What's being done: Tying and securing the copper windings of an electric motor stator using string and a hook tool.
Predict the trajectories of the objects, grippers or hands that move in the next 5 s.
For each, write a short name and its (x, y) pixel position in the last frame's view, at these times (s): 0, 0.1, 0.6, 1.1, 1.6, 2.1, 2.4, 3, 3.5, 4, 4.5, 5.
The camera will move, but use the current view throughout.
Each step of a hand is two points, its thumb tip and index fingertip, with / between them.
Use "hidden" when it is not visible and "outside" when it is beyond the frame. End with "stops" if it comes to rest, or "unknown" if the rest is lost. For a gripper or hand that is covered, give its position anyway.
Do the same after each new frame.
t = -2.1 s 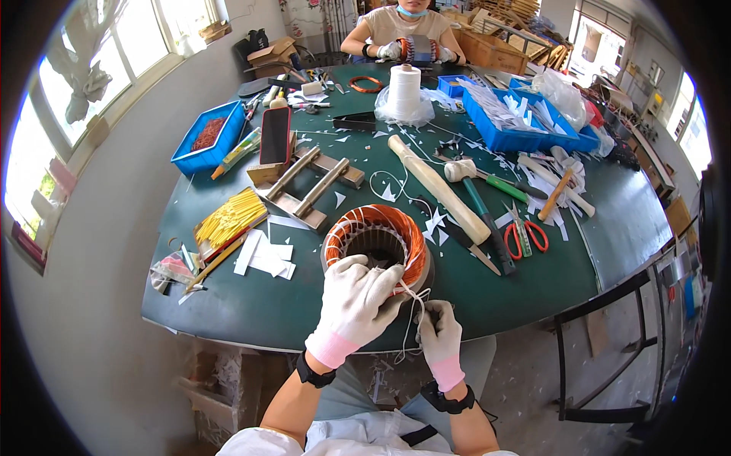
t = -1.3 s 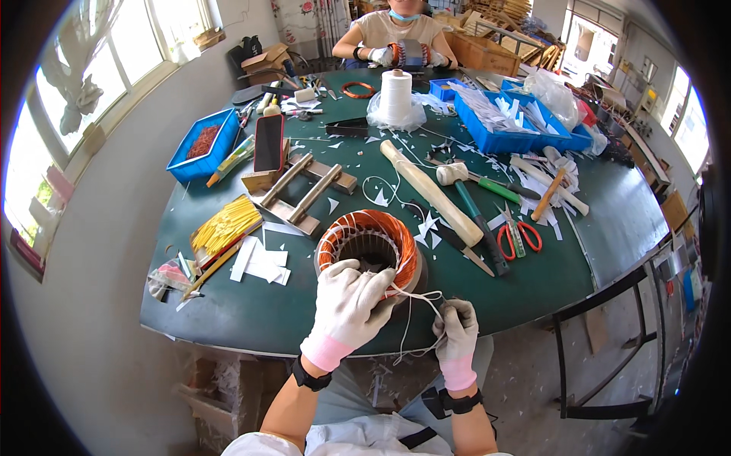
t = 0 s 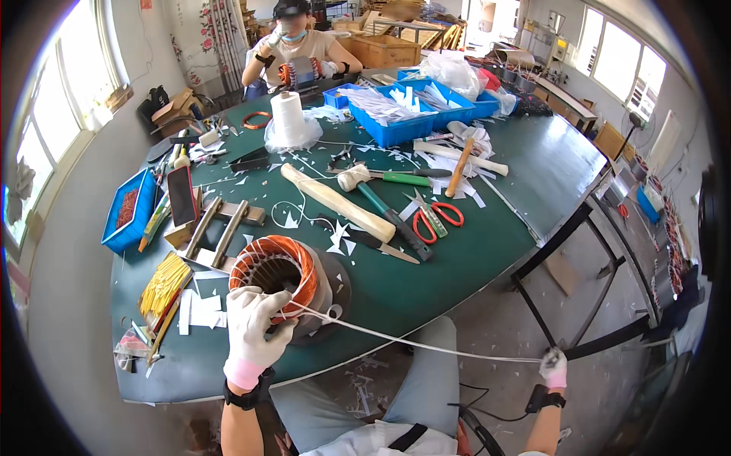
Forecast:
motor stator with copper windings: (280, 280) (280, 282) (274, 289) (266, 279) (275, 275) (269, 277) (270, 276) (272, 275) (272, 274) (272, 276) (273, 276) (264, 282)
white lacing string: (411, 343) (404, 350) (398, 359) (310, 355) (319, 367) (377, 291) (294, 309) (312, 308) (304, 307) (308, 310) (325, 336) (317, 390)
thin metal hook tool: hidden hidden hidden hidden hidden hidden (304, 307) (321, 306) (319, 306) hidden hidden hidden
left hand: (287, 321)/(285, 298) (283, 321)/(280, 298) (282, 314)/(282, 307) (289, 320)/(291, 316) (287, 318)/(290, 314) (291, 313)/(280, 300) (290, 311)/(281, 292) (295, 311)/(291, 284) (294, 312)/(291, 285) (296, 312)/(288, 288) (293, 313)/(282, 288) (287, 300)/(253, 263)
right hand: (555, 346)/(555, 349) (565, 362)/(565, 365) (548, 327)/(548, 321) (313, 321)/(301, 326) (323, 309)/(315, 323) (379, 267)/(374, 251) (320, 319)/(304, 295) (323, 310)/(335, 281) (320, 305)/(315, 277) (322, 319)/(318, 298) (341, 351)/(332, 337) (320, 307)/(307, 289)

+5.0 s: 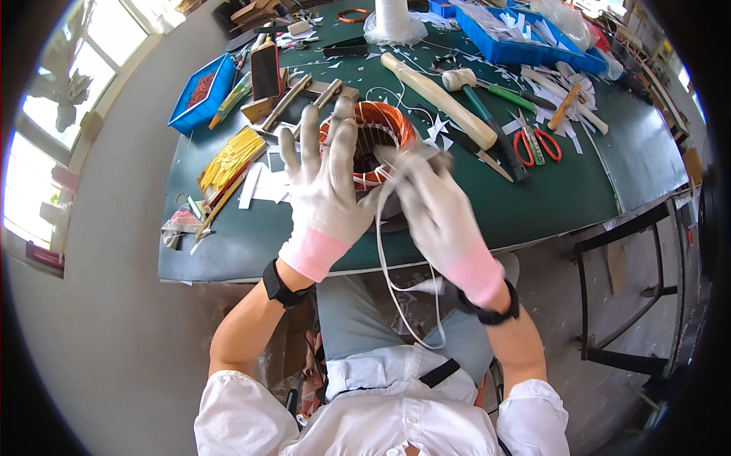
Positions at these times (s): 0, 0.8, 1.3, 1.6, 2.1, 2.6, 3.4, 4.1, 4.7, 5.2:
white lacing string: (391, 287) (408, 245) (398, 266) (393, 270) (466, 246) (400, 185) (404, 244) (433, 224) (384, 302) (470, 206)
left hand: (386, 177)/(364, 121) (377, 192)/(379, 164) (385, 190)/(385, 164) (373, 190)/(370, 168) (381, 188)/(376, 169) (387, 187)/(390, 155) (385, 173)/(349, 109) (380, 184)/(383, 164) (385, 195)/(379, 176) (391, 185)/(382, 168)
right hand: (425, 191)/(415, 166) (388, 205)/(400, 190) (424, 181)/(415, 195) (403, 186)/(395, 208) (497, 154)/(495, 138) (408, 191)/(415, 154) (404, 189)/(384, 159) (491, 223)/(494, 208) (434, 193)/(418, 209) (502, 160)/(509, 140)

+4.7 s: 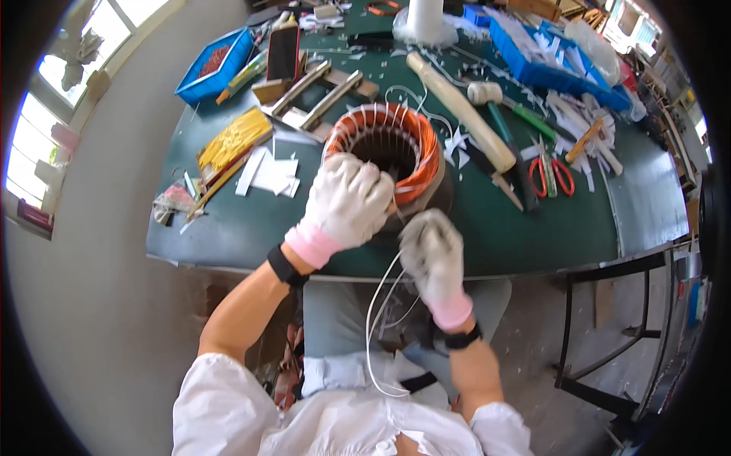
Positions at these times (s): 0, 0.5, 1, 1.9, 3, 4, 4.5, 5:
white lacing string: (373, 313) (469, 223) (378, 258) (440, 272) (462, 211) (408, 261) (452, 254) (422, 259)
left hand: (385, 202)/(382, 182) (392, 193)/(385, 174) (395, 193)/(383, 163) (393, 191)/(391, 168) (392, 195)/(384, 176) (400, 175)/(389, 130) (394, 193)/(402, 183) (399, 195)/(401, 192)
right hand: (437, 208)/(419, 223) (509, 181)/(518, 162) (414, 211)/(429, 177) (551, 291)/(552, 279) (516, 142)/(518, 136) (408, 170)/(398, 127) (551, 274)/(547, 263) (428, 176)/(406, 167)

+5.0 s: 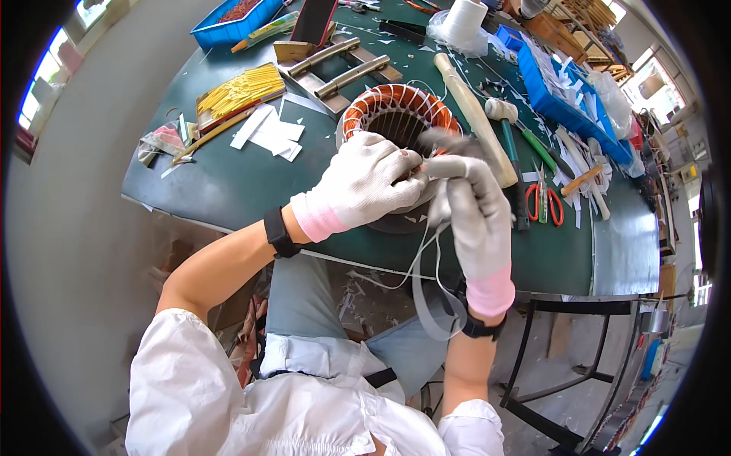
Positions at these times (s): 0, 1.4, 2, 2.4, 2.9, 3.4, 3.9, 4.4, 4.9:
white lacing string: (418, 256) (432, 192) (436, 247) (458, 260) (425, 222) (408, 264) (428, 245) (485, 288) (456, 246)
thin metal hook tool: hidden hidden hidden hidden hidden hidden hidden (626, 220) (545, 151)
left hand: (405, 187)/(410, 184) (400, 184)/(419, 150) (405, 185)/(414, 90) (399, 190)/(413, 156) (400, 186)/(408, 163) (392, 197)/(402, 179) (397, 186)/(397, 166) (407, 184)/(401, 167) (408, 188)/(409, 169)
right hand: (449, 175)/(428, 160) (415, 192)/(435, 171) (414, 267)/(395, 249) (516, 330)/(514, 329) (424, 208)/(427, 204) (458, 191)/(436, 203) (513, 205)/(496, 199) (609, 275)/(609, 249) (564, 198)/(555, 179)

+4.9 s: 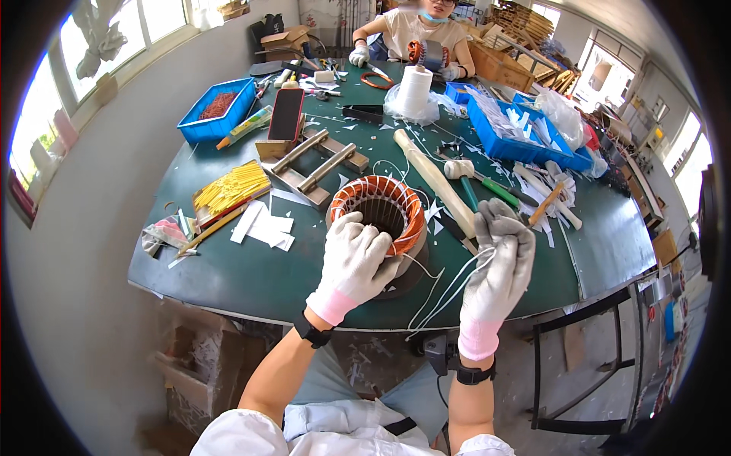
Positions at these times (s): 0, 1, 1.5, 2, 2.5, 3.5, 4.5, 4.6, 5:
white lacing string: (434, 296) (492, 291) (488, 301) (483, 301) (477, 303) (460, 298) (455, 330) (448, 338) (414, 309)
left hand: (390, 260)/(388, 245) (171, 276)/(145, 186) unknown
right hand: (513, 236)/(501, 224) (612, 255)/(605, 244) (596, 252)/(589, 242) (594, 259)/(585, 249) (594, 265)/(588, 251) (547, 251)/(539, 244) (545, 373)/(542, 368) (548, 394)/(546, 389) (485, 308)/(475, 295)

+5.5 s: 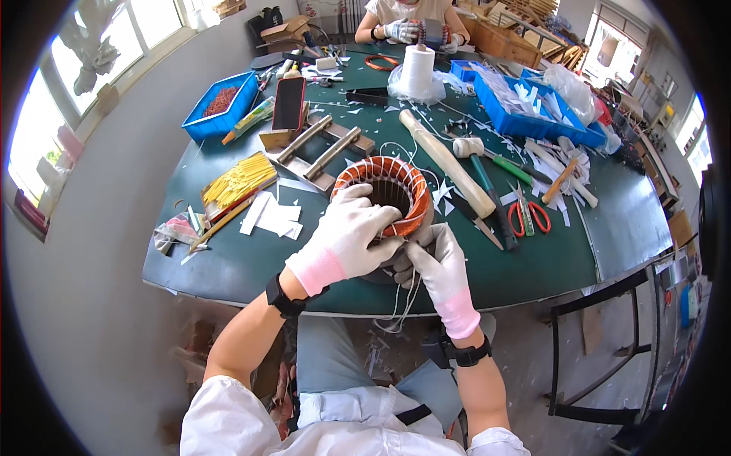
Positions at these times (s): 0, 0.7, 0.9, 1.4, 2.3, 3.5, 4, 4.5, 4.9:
white lacing string: (407, 299) (405, 308) (406, 305) (404, 313) (401, 302) (401, 299) (405, 259) (405, 301) (413, 309)
thin metal hook tool: hidden (523, 217) (523, 217) (493, 204) (433, 234) hidden hidden hidden (450, 264)
left hand: (391, 240)/(396, 218) (246, 285)/(226, 149) (242, 289)/(208, 153) (271, 266)/(268, 151) (274, 295)/(281, 172) (391, 223)/(392, 220) (403, 235)/(413, 190) (385, 236)/(392, 213) (389, 242)/(393, 215)
right hand: (413, 246)/(419, 246) (527, 239)/(537, 222) (537, 234)/(542, 223) (502, 226)/(507, 216) (441, 267)/(449, 254) (419, 238)/(421, 237) (427, 244)/(421, 220) (485, 284)/(479, 278) (438, 266)/(415, 270)

